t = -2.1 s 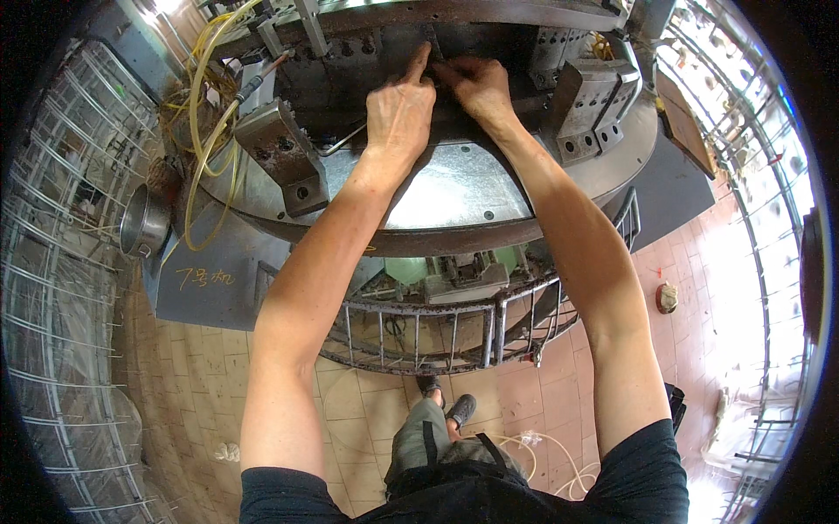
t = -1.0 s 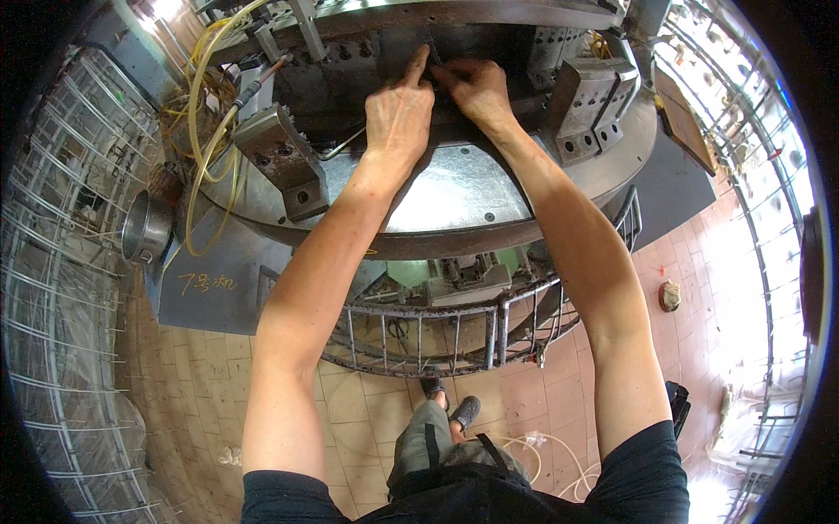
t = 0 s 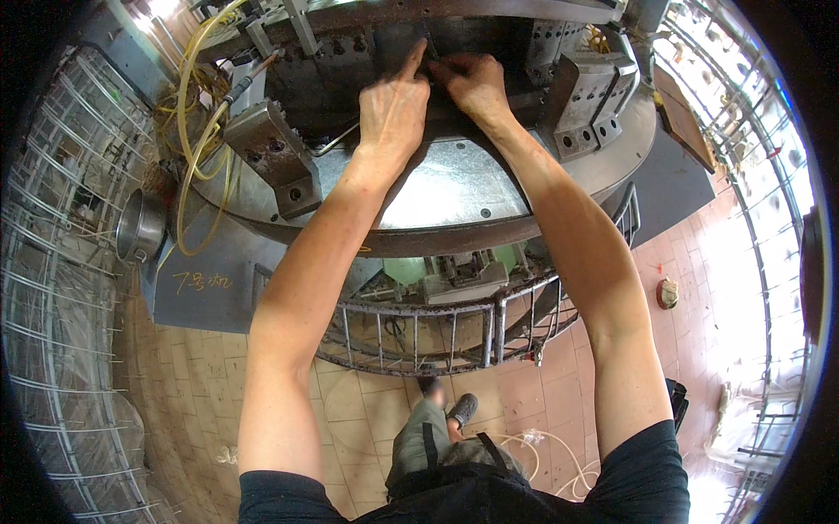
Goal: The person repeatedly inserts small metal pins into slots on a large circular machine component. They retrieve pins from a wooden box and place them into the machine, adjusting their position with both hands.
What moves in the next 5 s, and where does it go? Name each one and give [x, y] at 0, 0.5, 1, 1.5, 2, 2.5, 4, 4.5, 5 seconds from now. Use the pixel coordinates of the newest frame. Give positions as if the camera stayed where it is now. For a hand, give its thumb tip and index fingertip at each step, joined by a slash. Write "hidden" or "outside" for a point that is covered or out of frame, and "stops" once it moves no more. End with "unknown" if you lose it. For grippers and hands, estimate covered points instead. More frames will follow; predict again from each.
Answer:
left hand: [407, 96]/[410, 92] [407, 92]/[412, 88] [408, 93]/[412, 89] [410, 81]/[413, 77] [377, 95]/[415, 60] [381, 103]/[400, 86] [403, 71]/[410, 47] [408, 69]/[409, 52] [428, 113]/[430, 99]
right hand: [435, 67]/[435, 63] [437, 68]/[437, 63] [436, 65]/[438, 62] [436, 75]/[435, 65] [421, 73]/[428, 76] [440, 106]/[448, 108] [423, 52]/[432, 55] [429, 43]/[434, 48] [425, 50]/[448, 57]

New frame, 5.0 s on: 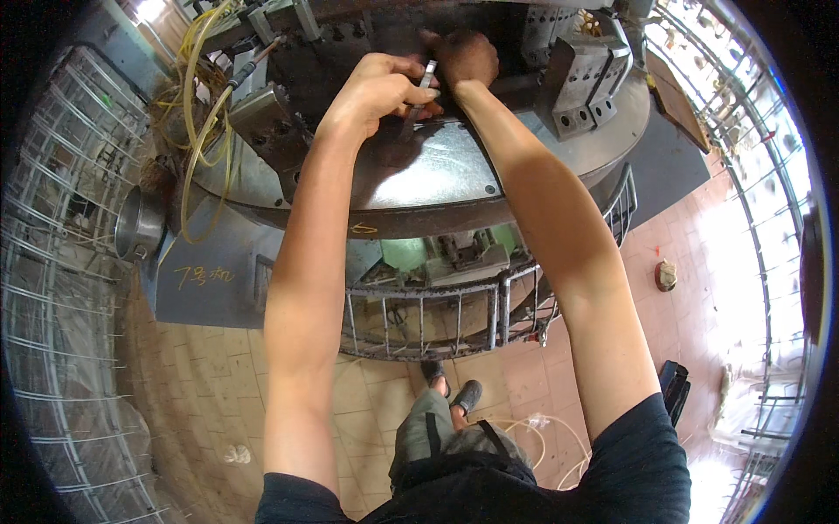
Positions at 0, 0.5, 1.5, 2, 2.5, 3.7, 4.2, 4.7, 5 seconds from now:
bunch of thin flat metal pins: [421, 94] [413, 110] [412, 111] [414, 116] [416, 120] [429, 117] stops
left hand: [428, 96]/[429, 83] [415, 80]/[418, 71] [415, 83]/[413, 77] [417, 88]/[417, 83] [421, 94]/[419, 86] [432, 92]/[433, 85] [430, 88]/[433, 85] stops
right hand: [421, 37]/[443, 44] [423, 23]/[415, 18] [430, 20]/[420, 15] [431, 22]/[426, 20] [434, 26]/[431, 21] outside outside [455, 17]/[446, 20] [433, 14]/[427, 15]

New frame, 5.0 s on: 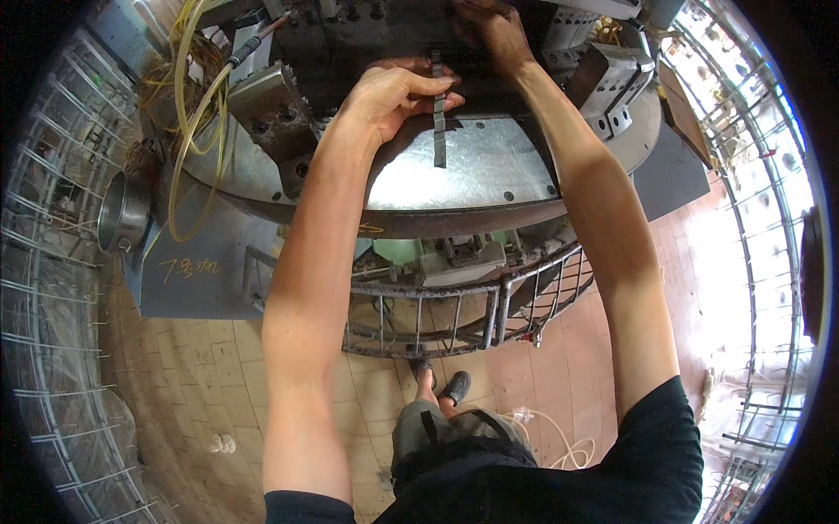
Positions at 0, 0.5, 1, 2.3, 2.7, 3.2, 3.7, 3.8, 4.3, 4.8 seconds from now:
left hand: [446, 78]/[444, 74] [445, 80]/[441, 75] [428, 60]/[430, 56] [423, 54]/[424, 55] [422, 56]/[424, 57] [419, 62]/[429, 54] stops
right hand: [455, 2]/[447, 3] [457, 1]/outside [451, 39]/[451, 43] [461, 48]/[459, 42] stops

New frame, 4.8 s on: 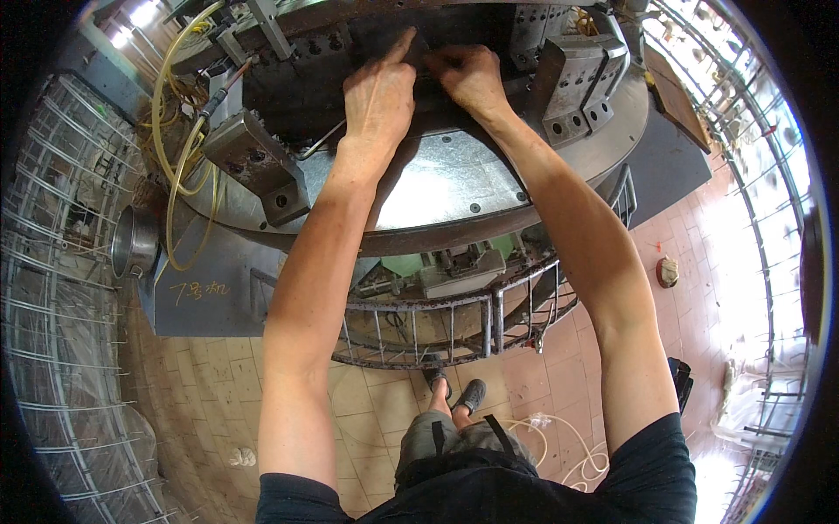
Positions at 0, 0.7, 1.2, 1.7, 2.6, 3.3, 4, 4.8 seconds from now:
bunch of thin flat metal pins: hidden [328, 110] [327, 109] [323, 91] [396, 104] [394, 55] [408, 61] hidden
left hand: [393, 83]/[401, 75] [391, 72]/[414, 35] [392, 77]/[398, 75] [391, 50]/[392, 40] [410, 93]/[410, 86] [405, 58]/[396, 53] [388, 73]/[396, 67] [407, 78]/[412, 77]
right hand: [430, 62]/[428, 56] [429, 69]/[428, 64] [433, 96]/[443, 94] [424, 67]/[430, 64] [413, 29]/[407, 30] [411, 78]/[413, 79] [440, 62]/[440, 59] [443, 60]/[439, 55]

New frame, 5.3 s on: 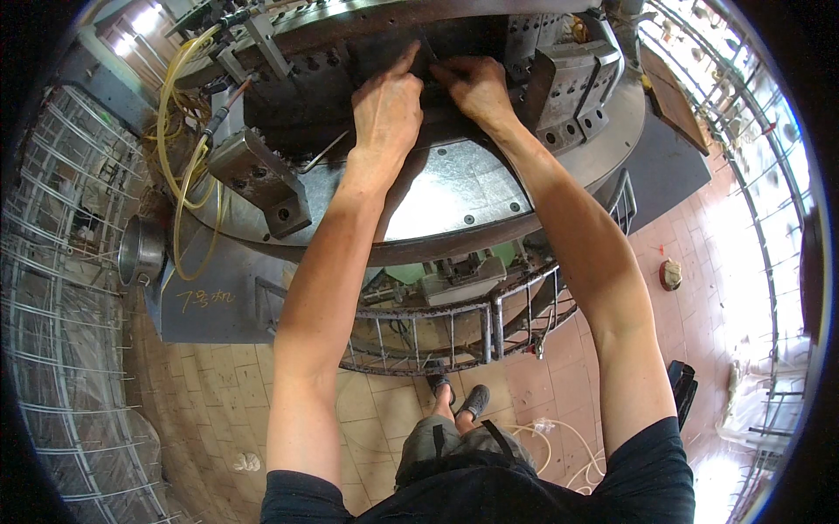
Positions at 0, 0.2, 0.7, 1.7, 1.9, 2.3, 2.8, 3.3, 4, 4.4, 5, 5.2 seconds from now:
bunch of thin flat metal pins: hidden hidden hidden hidden hidden hidden [336, 122] [331, 116] [325, 95] [326, 93] hidden hidden
left hand: [399, 97]/[413, 86] [401, 97]/[414, 85] [408, 93]/[412, 83] [407, 96]/[413, 80] [403, 94]/[416, 83] [410, 91]/[415, 84] [397, 81]/[405, 67] [399, 78]/[403, 72] [398, 57]/[403, 46] [398, 66]/[402, 59] [399, 81]/[407, 71] [394, 89]/[409, 69]
right hand: [439, 74]/[437, 67] [438, 73]/[436, 66] [441, 73]/[436, 66] [442, 73]/[436, 66] [445, 76]/[436, 65] [434, 69]/[436, 61] [435, 89]/[435, 87] [437, 99]/[445, 98] [419, 58]/[427, 63] [421, 79]/[425, 75] [436, 105]/[446, 103] [436, 97]/[444, 96]

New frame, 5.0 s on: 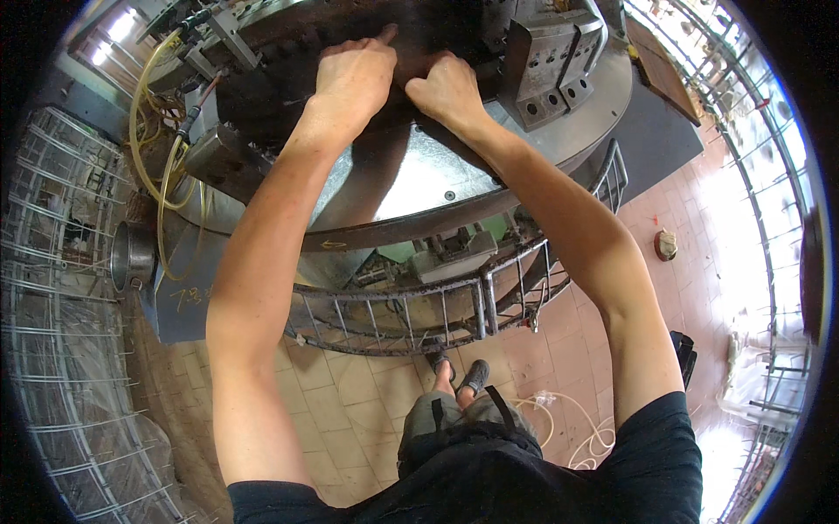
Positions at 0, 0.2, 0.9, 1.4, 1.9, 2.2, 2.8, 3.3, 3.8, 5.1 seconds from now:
bunch of thin flat metal pins: hidden hidden hidden [369, 92] [372, 87] [371, 51] [407, 31] [417, 37] stops
left hand: [373, 61]/[381, 51] [369, 69]/[383, 48] [347, 44]/[377, 7] [376, 72]/[380, 52] [364, 57]/[361, 51] [371, 43]/[364, 34] [392, 36]/[389, 29] [401, 70]/[406, 45] [404, 74]/[408, 47] [402, 71]/[404, 54]
right hand: [413, 82]/[423, 80] [413, 75]/[421, 73] [388, 27]/[398, 26] [394, 12]/[394, 10] [382, 15]/[369, 10] [383, 60]/[384, 59] [418, 45]/[406, 41] [427, 48]/[413, 38] [426, 48]/[416, 36] [417, 48]/[413, 40]

